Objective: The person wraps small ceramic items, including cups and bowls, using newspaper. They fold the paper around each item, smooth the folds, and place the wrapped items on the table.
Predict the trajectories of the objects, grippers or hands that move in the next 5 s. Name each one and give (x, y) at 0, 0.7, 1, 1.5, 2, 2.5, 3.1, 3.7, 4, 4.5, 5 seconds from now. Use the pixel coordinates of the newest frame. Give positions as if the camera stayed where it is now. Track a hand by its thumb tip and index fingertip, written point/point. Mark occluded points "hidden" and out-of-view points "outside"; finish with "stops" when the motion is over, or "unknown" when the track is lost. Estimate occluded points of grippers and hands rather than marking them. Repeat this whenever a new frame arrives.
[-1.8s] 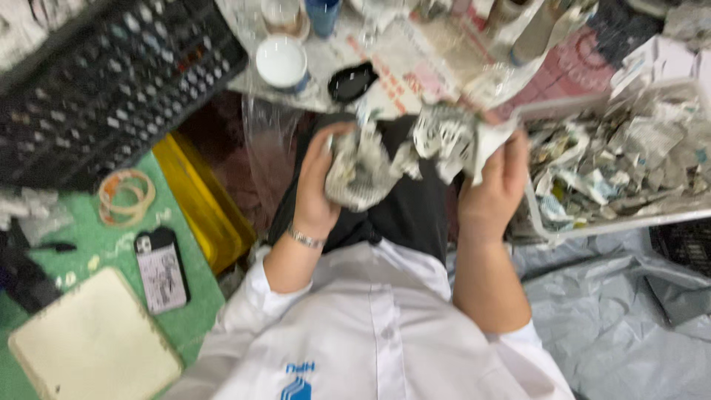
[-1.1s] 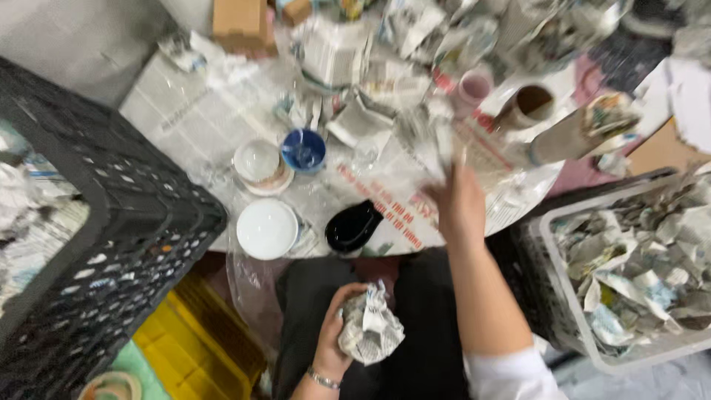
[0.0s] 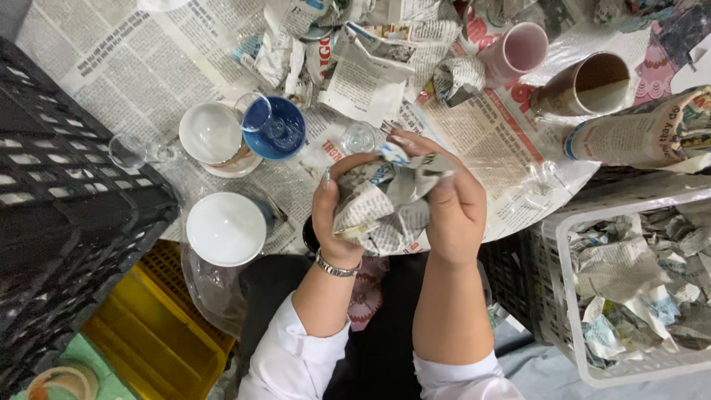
newspaper sheet with red masthead: (387, 202) (368, 200) (363, 203) (351, 187) (362, 189) (339, 194) (363, 192) (397, 198) (411, 197) (417, 209) (399, 220)
small white ceramic teacup: hidden hidden (385, 189) (370, 177) (361, 180) (365, 184) (384, 184) hidden hidden hidden (461, 166)
left hand: (327, 182)/(369, 160) (314, 159)/(371, 150) (290, 165)/(353, 149) (265, 173)/(339, 136) (265, 183)/(324, 129) (260, 180)/(319, 137) (304, 171)/(340, 153) (365, 170)/(369, 160) (383, 181)/(383, 169) (387, 180)/(384, 173) (340, 166)/(354, 167)
right hand: (444, 177)/(416, 151) (392, 204)/(404, 182) (377, 204)/(393, 137) (395, 185)/(397, 141) (477, 197)/(416, 221) (382, 220)/(387, 163) (383, 201)/(388, 157) (413, 194)/(415, 169) (439, 199)/(443, 190) (459, 187)/(460, 169) (481, 159)/(497, 151)

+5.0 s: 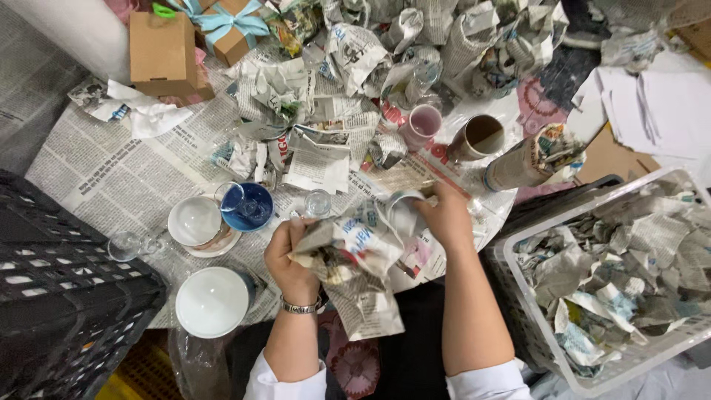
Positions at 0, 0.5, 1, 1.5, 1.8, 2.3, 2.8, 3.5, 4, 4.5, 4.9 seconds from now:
newspaper sheet with red masthead: (353, 258) (350, 255) (336, 334) outside outside outside outside outside outside outside outside
left hand: (299, 223)/(311, 222) (292, 222)/(308, 225) (292, 299)/(299, 288) outside outside outside outside outside outside outside outside
right hand: (414, 202)/(426, 194) (396, 206)/(412, 177) outside/(377, 346) outside outside outside outside outside outside outside outside

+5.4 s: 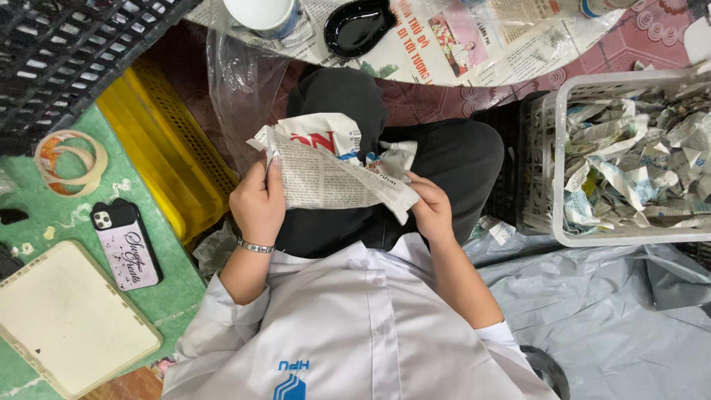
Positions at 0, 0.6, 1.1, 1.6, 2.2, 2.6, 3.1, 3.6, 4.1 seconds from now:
newspaper sheet with red masthead: (331, 167) (317, 172) (309, 163) (313, 160) (311, 167) (324, 169) (336, 157) (345, 151) (324, 175)
left hand: (277, 163)/(274, 171) (343, 203)/(328, 190) (359, 196)/(340, 158) (359, 192)/(346, 149) (356, 186)/(329, 143) (368, 197)/(351, 153) (361, 189)/(344, 143) (356, 198)/(339, 157) (299, 180)/(273, 140)
right hand: (398, 185)/(392, 180) (384, 178)/(381, 171) (359, 153)/(367, 96) (353, 119)/(343, 74) (363, 157)/(378, 124) (377, 148)/(391, 163) (404, 141)/(403, 129) (387, 153)/(384, 127) (363, 193)/(336, 175)

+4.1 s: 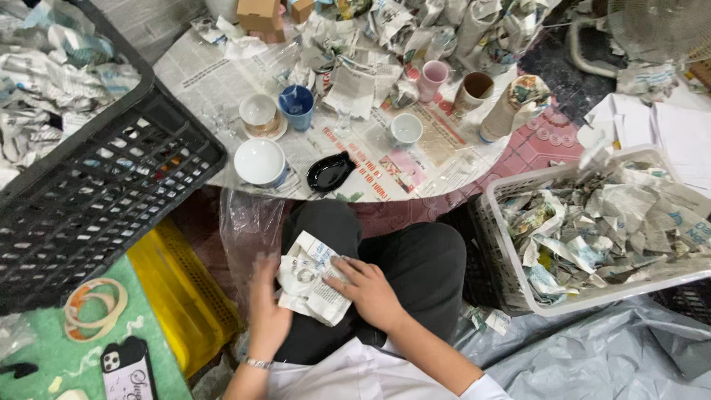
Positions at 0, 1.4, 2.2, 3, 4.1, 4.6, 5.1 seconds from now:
newspaper sheet with red masthead: (314, 278) (311, 286) (310, 286) (323, 270) (309, 285) (309, 307) (330, 299)
left hand: (295, 285)/(273, 256) (304, 327)/(307, 296) (292, 282)/(284, 277) (321, 291)/(313, 258) (313, 302)/(294, 265) (313, 296)/(299, 277) (327, 274)/(333, 272)
right hand: (347, 289)/(323, 276) (351, 308)/(328, 291) (323, 262)/(335, 274) (310, 309)/(303, 274) (316, 285)/(312, 255) (330, 304)/(320, 281) (324, 317)/(331, 258)

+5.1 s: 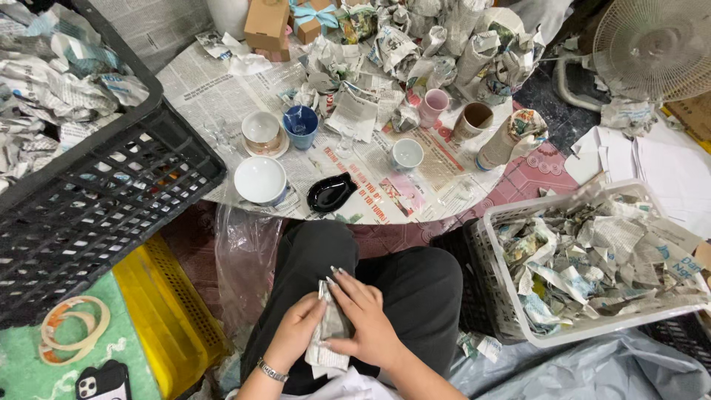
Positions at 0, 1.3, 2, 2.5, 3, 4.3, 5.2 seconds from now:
newspaper sheet with red masthead: (330, 328) (342, 318) (351, 330) (391, 241) (383, 35) (360, 45) (360, 45)
left hand: (326, 301)/(333, 299) (350, 327)/(353, 326) (349, 332)/(347, 315) (357, 206)/(356, 193) (348, 108)/(355, 101) (331, 102)/(323, 86) (319, 101)/(327, 94)
right hand: (324, 349)/(333, 285) (345, 338)/(342, 301) (363, 329)/(361, 315) (414, 235)/(411, 235) (390, 41)/(391, 51) (359, 138)/(365, 114) (362, 117)/(368, 98)

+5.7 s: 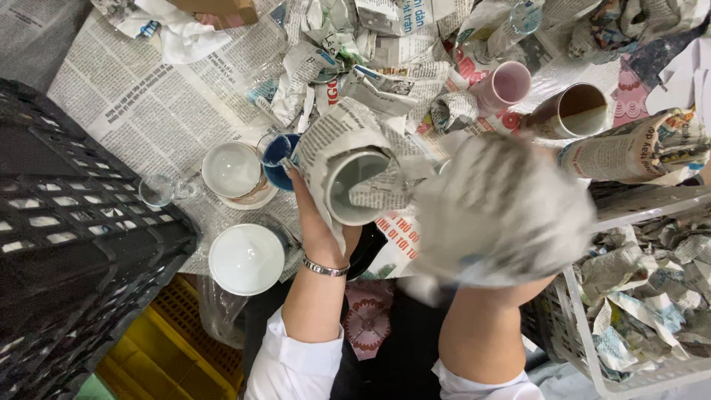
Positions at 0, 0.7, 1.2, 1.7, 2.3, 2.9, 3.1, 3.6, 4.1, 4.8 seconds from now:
newspaper sheet with blue lettering: (350, 139) (358, 175) (394, 210) (462, 188) (504, 149) (518, 164) (501, 164) (491, 158) (445, 145) (355, 152)
tall white cup with calligraphy: (361, 187) (375, 193) (413, 159) (453, 147) (511, 117) (549, 139) (561, 146) hidden hidden (525, 138)
left hand: (291, 171)/(332, 144) (303, 180)/(341, 164) (313, 168)/(333, 149) (320, 165)/(336, 145) (352, 169)/(363, 163) (465, 243)/(455, 247) (460, 238)/(444, 249) (433, 238)/(420, 247) (384, 223)/(387, 213) (380, 211)/(384, 192)
right hand: (493, 223)/(525, 180) (394, 233)/(373, 207) (445, 214)/(446, 184) (533, 171)/(519, 155) (542, 176)/(537, 174) (548, 150)/(550, 145) (533, 149)/(541, 147) (543, 154)/(557, 140) (528, 188)/(528, 172) (442, 194)/(446, 161)

